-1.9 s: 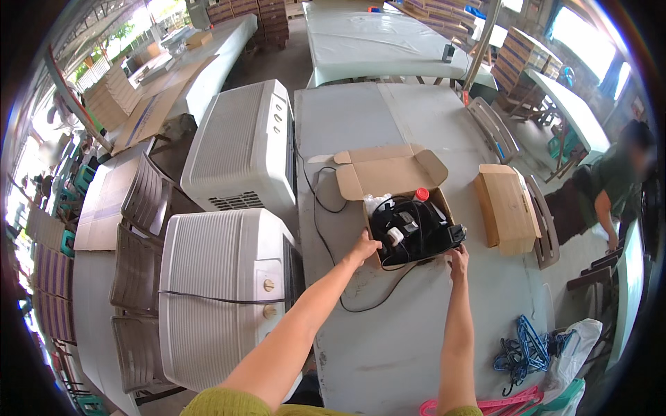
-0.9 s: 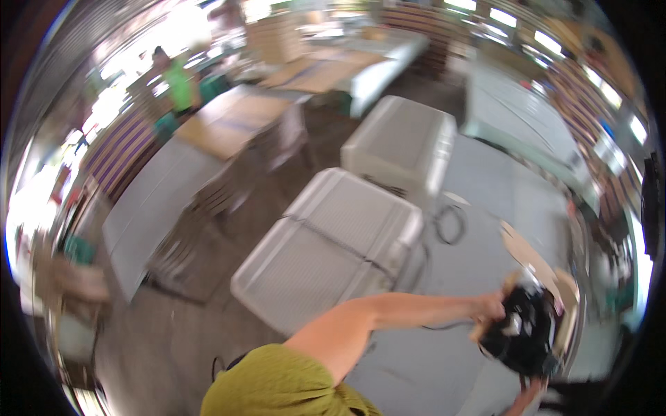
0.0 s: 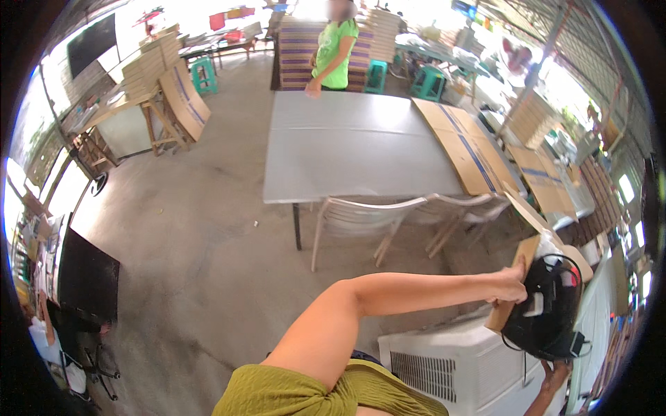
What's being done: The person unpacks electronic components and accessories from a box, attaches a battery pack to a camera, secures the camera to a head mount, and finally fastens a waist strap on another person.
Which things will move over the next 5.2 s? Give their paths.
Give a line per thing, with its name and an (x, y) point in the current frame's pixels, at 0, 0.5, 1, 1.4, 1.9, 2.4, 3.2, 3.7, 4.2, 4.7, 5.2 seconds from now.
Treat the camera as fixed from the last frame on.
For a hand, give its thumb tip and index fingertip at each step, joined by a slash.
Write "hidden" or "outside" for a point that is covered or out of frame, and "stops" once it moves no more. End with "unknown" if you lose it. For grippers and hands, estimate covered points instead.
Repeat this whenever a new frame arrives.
open cardboard box: (541, 294) (397, 156) (365, 154) (373, 159) (367, 158) stops
black power bank: (569, 344) (448, 182) (400, 168) (402, 178) (395, 167) (392, 164) (394, 166) (393, 164) (394, 165) (396, 169) (394, 171)
white charger with black cable: (534, 305) (386, 169) (354, 162) (360, 166) (353, 157) stops
black waist bag: (543, 314) (402, 172) (368, 165) (372, 170) (365, 168) (365, 168) (365, 168) (365, 168) (365, 168) hidden hidden
left hand: (518, 299)/(518, 253) (359, 166)/(353, 142) (338, 160)/(333, 151) (343, 167)/(336, 155) (304, 171)/(292, 159) (286, 172)/(277, 160) (295, 175)/(290, 158) (299, 174)/(294, 157) (306, 170)/(302, 155) (395, 165)/(397, 160) (398, 169)/(397, 169)
right hand: (560, 354)/(566, 345) (447, 192)/(445, 189) (397, 177)/(398, 171) (395, 185)/(397, 178) (392, 180)/(398, 161) (394, 174)/(400, 161) (403, 171)/(403, 167) (403, 168)/(402, 165) (400, 170)/(403, 165) (387, 176)/(403, 169) (386, 175)/(400, 170)

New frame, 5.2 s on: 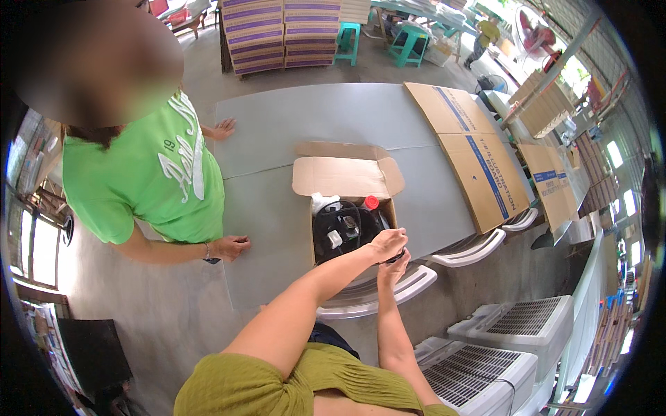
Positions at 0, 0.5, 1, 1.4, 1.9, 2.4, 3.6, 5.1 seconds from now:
black power bank: (395, 256) (394, 250) (421, 250) (294, 199) (263, 181) (258, 175) stops
left hand: (401, 247)/(400, 245) (401, 225)/(399, 222) (375, 234)/(380, 224) (248, 273)/(244, 254) (185, 316)/(176, 302) (226, 289)/(228, 272) (291, 330)/(263, 320) (353, 254)/(343, 246)
right hand: (383, 253)/(403, 247) (383, 251)/(406, 246) (429, 254)/(443, 247) (292, 189)/(310, 181) (268, 169)/(279, 173) (340, 208)/(340, 199) (386, 228)/(393, 216) (381, 228)/(389, 198)

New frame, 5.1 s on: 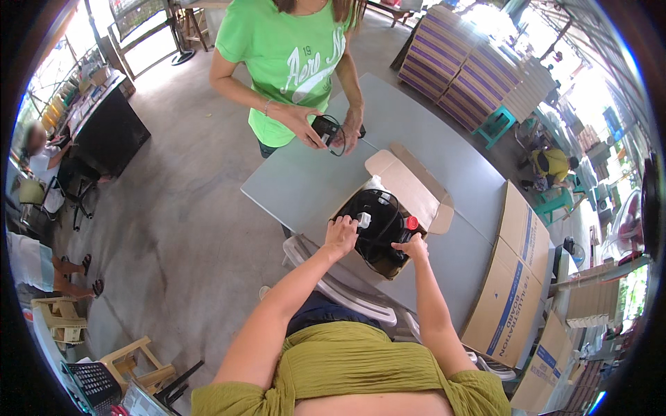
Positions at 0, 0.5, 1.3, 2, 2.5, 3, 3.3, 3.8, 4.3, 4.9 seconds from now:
white charger with black cable: (363, 219) (364, 221) (395, 205) (461, 219) (393, 227) (375, 224) (331, 234) (321, 265) (372, 264) (400, 243)
left hand: (356, 238)/(355, 226) (351, 236)/(348, 225) (392, 179)/(390, 171) (338, 235)/(339, 241) (332, 258)/(330, 253) (334, 257)/(334, 253) (314, 254)/(314, 246) (320, 264)/(320, 251) (375, 258)/(373, 250) (372, 239)/(378, 233)
right hand: (393, 247)/(420, 236) (376, 231)/(383, 217) (388, 212)/(385, 192) (474, 219)/(475, 197) (390, 225)/(390, 218) (387, 215)/(375, 208) (329, 220)/(326, 218) (331, 260)/(312, 259) (385, 262)/(377, 262) (399, 243)/(398, 242)

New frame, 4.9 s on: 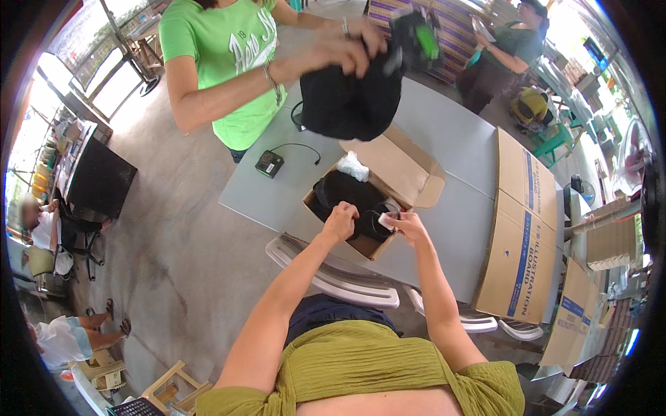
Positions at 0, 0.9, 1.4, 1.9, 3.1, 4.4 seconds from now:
white charger with black cable: (388, 220) (402, 220) (407, 209) (424, 211) (437, 212) (374, 233)
black waist bag: (352, 202) (352, 202) (352, 202) (352, 202) (385, 180) (200, 269)
left hand: (357, 222)/(362, 214) (378, 234)/(387, 211) (378, 230)/(379, 227) (359, 231)/(377, 199) (355, 182)/(372, 173) (170, 289)/(178, 268)
right hand: (385, 221)/(385, 219) (404, 214)/(398, 209) (412, 208)/(407, 200) (431, 211)/(421, 201) (440, 214)/(428, 204) (372, 237)/(382, 224)

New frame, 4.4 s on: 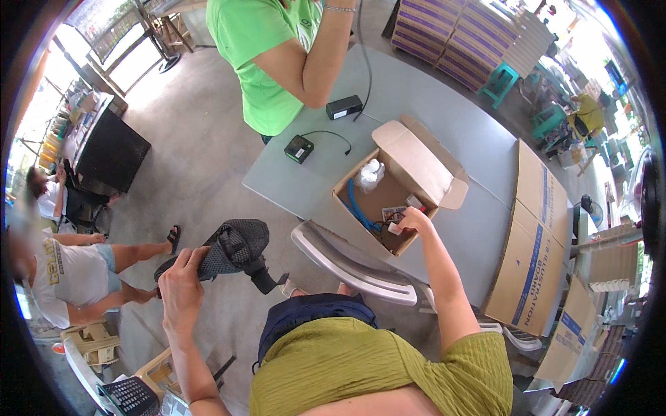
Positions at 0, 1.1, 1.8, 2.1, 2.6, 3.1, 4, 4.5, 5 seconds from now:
white charger with black cable: (395, 228) (439, 228) stops
black waist bag: (227, 252) (271, 251) (327, 211) (364, 226) (349, 209) (325, 203) (334, 183) (347, 187) (353, 180)
left hand: (191, 272)/(203, 249) (241, 268)/(257, 252) (317, 221)/(317, 209) (345, 256)/(337, 221) (316, 248)/(314, 239) (306, 229)/(301, 228) (316, 228)/(304, 210) (325, 215)/(322, 206) (277, 225)/(281, 216)
right hand: (393, 232)/(403, 220) (424, 256)/(421, 228) (344, 231)/(338, 212) (358, 230)/(341, 208) (337, 216)/(320, 199) (352, 228)/(326, 222) (355, 175)/(348, 175) (337, 198)/(361, 197) (354, 197)/(366, 184)

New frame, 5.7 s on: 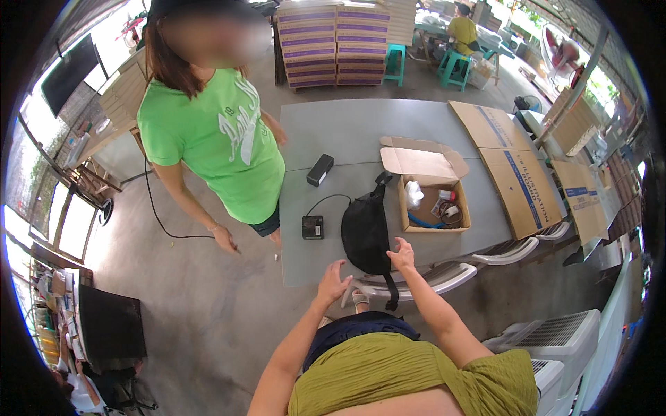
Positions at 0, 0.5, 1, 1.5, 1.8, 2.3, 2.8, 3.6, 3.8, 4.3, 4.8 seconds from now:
black waist bag: (366, 234) (366, 234) (368, 251) (369, 234) (361, 227) (361, 227) (360, 227) (362, 241) (364, 243) (367, 225) (368, 217)
left hand: (351, 278)/(344, 262) (366, 213)/(361, 196) (369, 211)/(366, 211) (370, 271)/(365, 265) (376, 254)/(375, 237) (354, 246)/(352, 230) (349, 251)/(348, 228) (342, 254)/(337, 231) (345, 255)/(340, 232) (336, 250)/(322, 228) (359, 245)/(338, 225)
right hand: (388, 252)/(398, 238) (387, 234)/(388, 226) (370, 219)/(366, 207) (393, 199)/(394, 187) (542, 141)/(540, 137) (587, 197)/(586, 184) (366, 249)/(352, 240) (377, 250)/(358, 232) (376, 245)/(365, 227) (413, 227)/(405, 225) (414, 208)/(403, 206)

